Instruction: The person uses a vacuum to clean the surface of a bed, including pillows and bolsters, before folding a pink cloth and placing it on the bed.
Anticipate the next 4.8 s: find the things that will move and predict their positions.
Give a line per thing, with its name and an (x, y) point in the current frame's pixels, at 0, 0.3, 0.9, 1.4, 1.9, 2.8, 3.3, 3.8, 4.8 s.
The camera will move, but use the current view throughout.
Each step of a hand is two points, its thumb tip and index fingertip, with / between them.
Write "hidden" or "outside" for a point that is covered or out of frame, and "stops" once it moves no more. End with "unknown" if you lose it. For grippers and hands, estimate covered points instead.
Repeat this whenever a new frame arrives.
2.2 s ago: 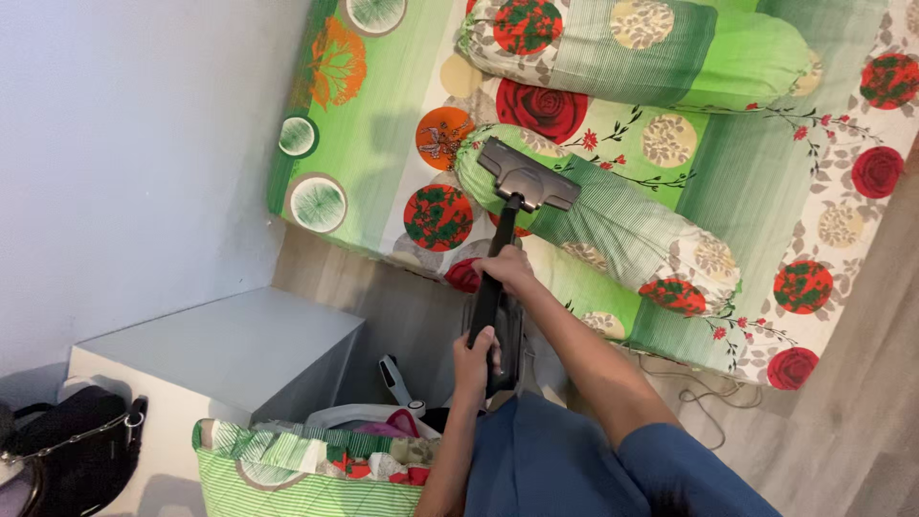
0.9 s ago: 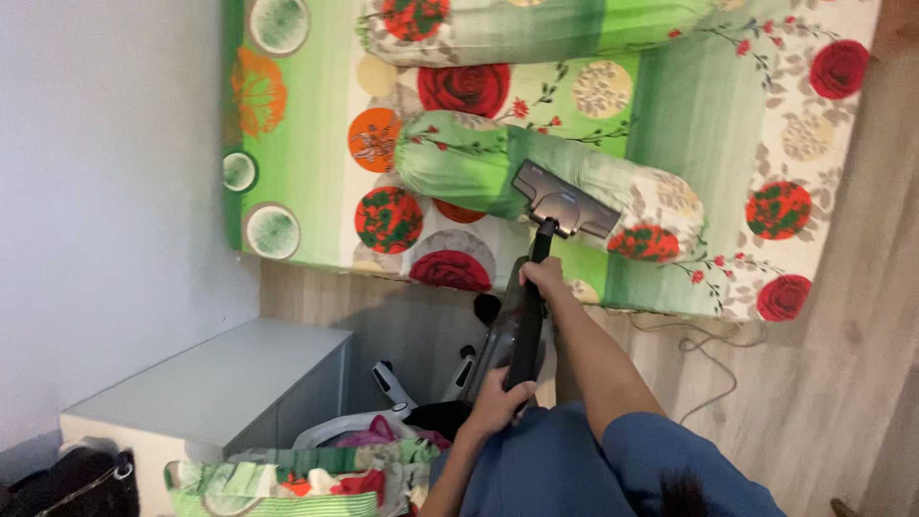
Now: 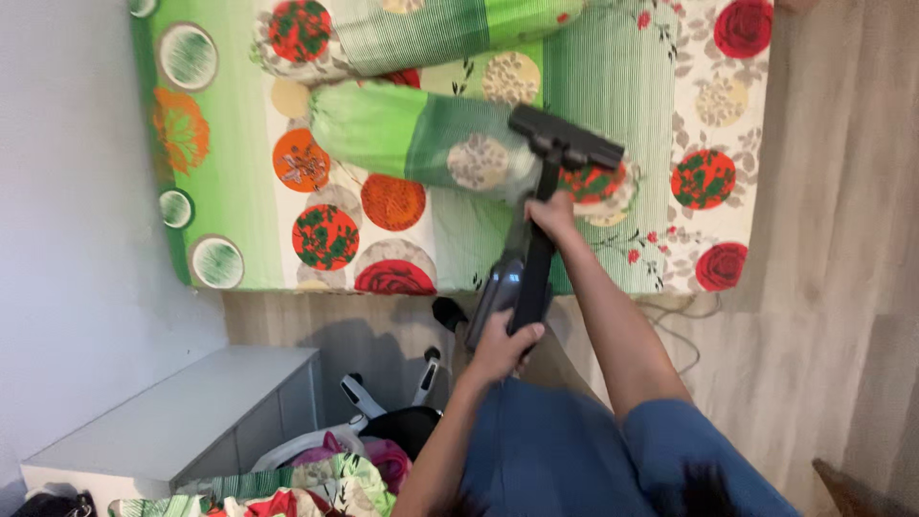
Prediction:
black handheld vacuum cleaner: (531, 256) (565, 277) (491, 301) (348, 288) (379, 288) (465, 294) (425, 294) (450, 295) (540, 215)
left hand: (539, 327)/(534, 335) (571, 356)/(560, 364) (469, 372)/(465, 379) (335, 368)/(349, 375) (361, 359)/(370, 372) (446, 370)/(444, 377) (407, 356)/(417, 371) (426, 360)/(428, 376) (547, 297)/(541, 304)
right hand: (529, 212)/(540, 214) (560, 238)/(568, 240) (502, 254)/(549, 243) (341, 256)/(367, 229) (384, 249)/(409, 234) (471, 252)/(498, 244) (426, 256)/(456, 240) (457, 262)/(481, 255) (547, 175)/(562, 169)

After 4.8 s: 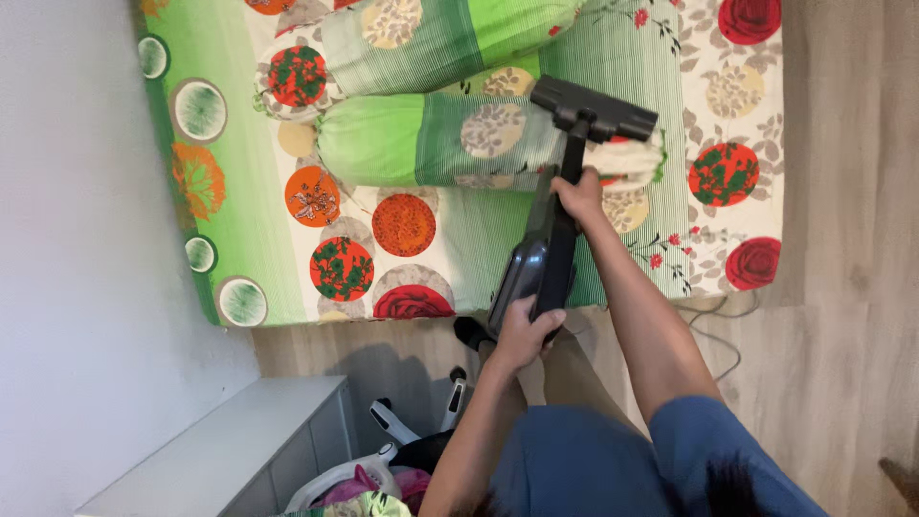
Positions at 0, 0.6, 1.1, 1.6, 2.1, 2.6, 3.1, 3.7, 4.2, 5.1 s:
black handheld vacuum cleaner: (550, 227) (557, 244) (555, 263) (545, 293) (522, 319) (535, 252) (440, 255) (396, 278) (401, 267) (418, 233)
left hand: (560, 315)/(554, 323) (565, 344)/(552, 346) (562, 388)/(543, 381) (523, 443)/(507, 425) (501, 438)/(500, 435) (520, 344)/(518, 352) (431, 343)/(433, 348) (385, 368)/(398, 371) (377, 350)/(391, 357) (402, 384)/(413, 381)
right hand: (556, 183)/(572, 175) (562, 203)/(584, 191) (567, 208)/(568, 207) (562, 223)/(567, 214) (532, 273)/(542, 272) (546, 208)/(555, 211) (454, 212)/(462, 210) (397, 240)/(414, 224) (411, 220)/(426, 196) (433, 160)/(452, 153)

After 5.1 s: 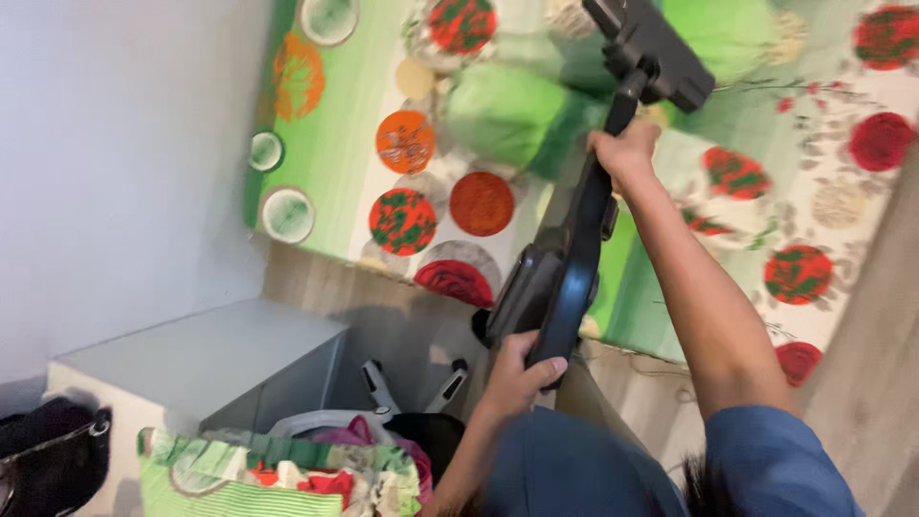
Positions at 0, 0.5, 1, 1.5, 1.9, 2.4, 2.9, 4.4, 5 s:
black handheld vacuum cleaner: (582, 208) (607, 345) (645, 301) (648, 292) (587, 278) (561, 258) (472, 205) (437, 205) (421, 313)
green floral bolster: (610, 151) (610, 151) (610, 151) (610, 151) (610, 151) (616, 121) (625, 108) (571, 66) (571, 66)
left hand: (560, 362)/(557, 362) (555, 437)/(551, 450) (636, 399)/(631, 406) (632, 376)/(632, 391) (576, 370)/(580, 380) (507, 365)/(515, 354) (470, 304)/(484, 297) (469, 287)/(491, 279) (460, 358)/(462, 369)
right hand: (592, 139)/(613, 139) (622, 292)/(634, 301) (642, 244)/(651, 241) (641, 242)/(652, 239) (579, 236)/(592, 230) (641, 121)/(642, 116) (607, 159)/(624, 94) (495, 208)/(492, 214) (450, 345)/(443, 339)

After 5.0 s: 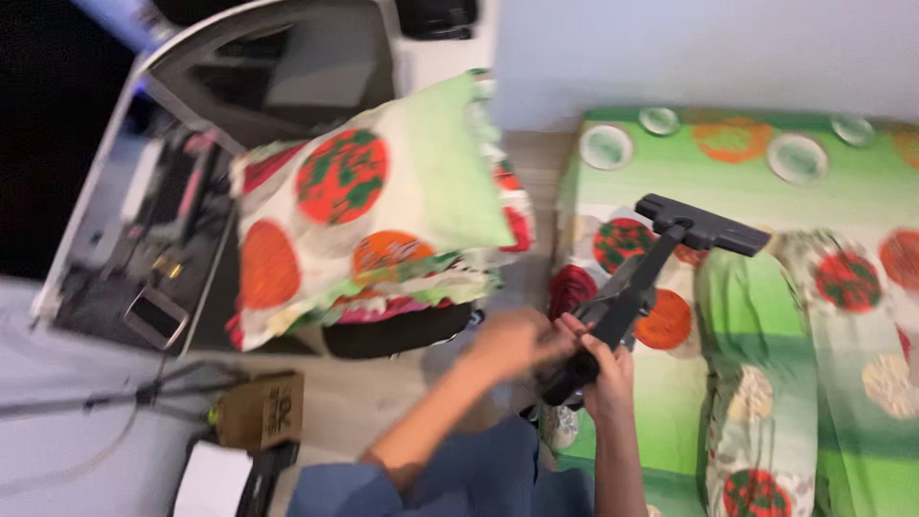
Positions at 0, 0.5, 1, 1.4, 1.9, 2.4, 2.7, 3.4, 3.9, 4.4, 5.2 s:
black handheld vacuum cleaner: (620, 309) (552, 288) (611, 310) (739, 327) (706, 279) (706, 218) (719, 183) (658, 149) (684, 133) (723, 134) (767, 172)
ruffled floral pillow: (366, 208) (345, 222) (383, 194) (514, 145) (700, 83) (775, 127) (779, 83) stops
left hand: (565, 347)/(534, 345) (360, 235)/(385, 235) (360, 204)/(378, 199) (492, 160)/(493, 158) (645, 126)/(652, 115) (703, 96)/(704, 75) (643, 150)/(637, 154) (608, 143)/(612, 147) (636, 126)/(626, 127) (686, 129)/(677, 136) (665, 114)/(666, 129)
right hand: (590, 339)/(582, 328) (542, 320)/(538, 310) (605, 345)/(600, 353) (693, 382)/(703, 379) (662, 306)/(662, 313) (648, 224)/(651, 235) (671, 191)/(667, 201) (622, 141)/(626, 151) (635, 117)/(641, 140) (686, 126)/(692, 145) (738, 162)/(740, 174)

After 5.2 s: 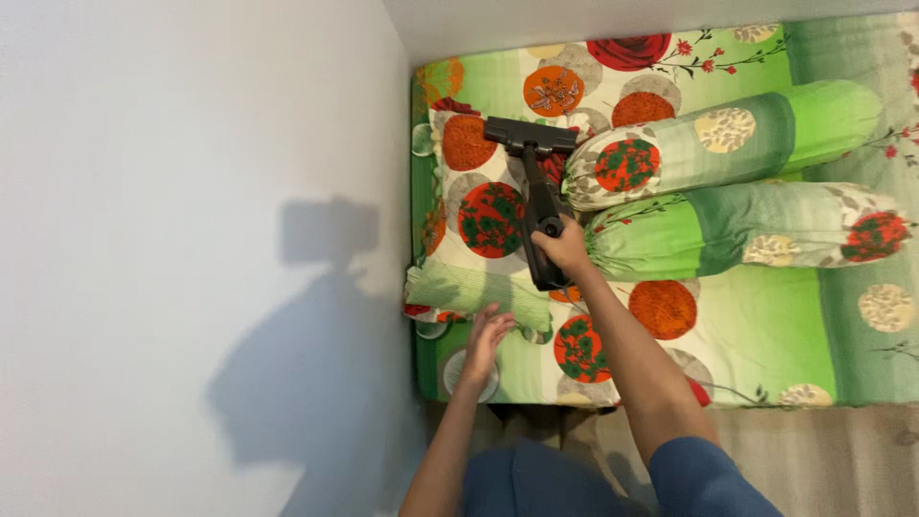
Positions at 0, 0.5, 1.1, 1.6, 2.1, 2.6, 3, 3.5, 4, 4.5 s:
black handheld vacuum cleaner: (540, 204) (523, 246) (510, 263) (500, 300) (480, 359) (488, 345) (498, 340) (491, 326) (509, 366) (528, 371)
left hand: (497, 319)/(498, 303) (499, 335)/(502, 323) (504, 296)/(492, 297) (499, 335)/(494, 345) (487, 390)/(483, 397) (502, 376)/(499, 382) (510, 366)/(504, 370) (501, 352)/(499, 358) (526, 403)/(525, 411) (544, 412)/(541, 420)
right hand: (535, 235)/(541, 226) (503, 314)/(511, 298) (482, 371)/(489, 346) (470, 416)/(477, 394) (463, 461)/(469, 442) (483, 436)/(488, 420) (486, 423)/(495, 404) (478, 411)/(488, 395) (507, 472)/(511, 446) (533, 481)/(539, 467)

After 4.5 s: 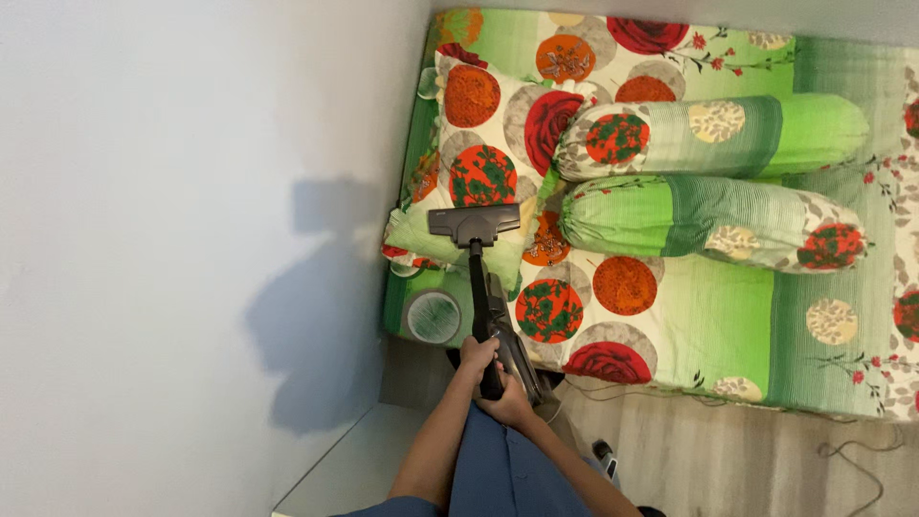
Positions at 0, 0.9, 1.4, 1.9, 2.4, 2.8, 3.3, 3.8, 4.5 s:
black handheld vacuum cleaner: (487, 302) (524, 308) (501, 271) (486, 271) (498, 284) (538, 272) (605, 274) (592, 262) (474, 269)
left hand: (496, 343)/(493, 350) (549, 343)/(545, 348) (508, 287)/(509, 295) (491, 281)/(493, 288) (528, 306)/(528, 314) (575, 288)/(574, 294) (636, 290)/(631, 298) (633, 280)/(625, 281) (505, 294)/(487, 295)
right hand: (475, 399)/(483, 388) (553, 404)/(553, 387) (524, 337)/(525, 317) (497, 328)/(499, 297) (536, 358)/(535, 327) (599, 333)/(596, 316) (669, 330)/(658, 309) (655, 331)/(648, 307) (495, 334)/(500, 319)

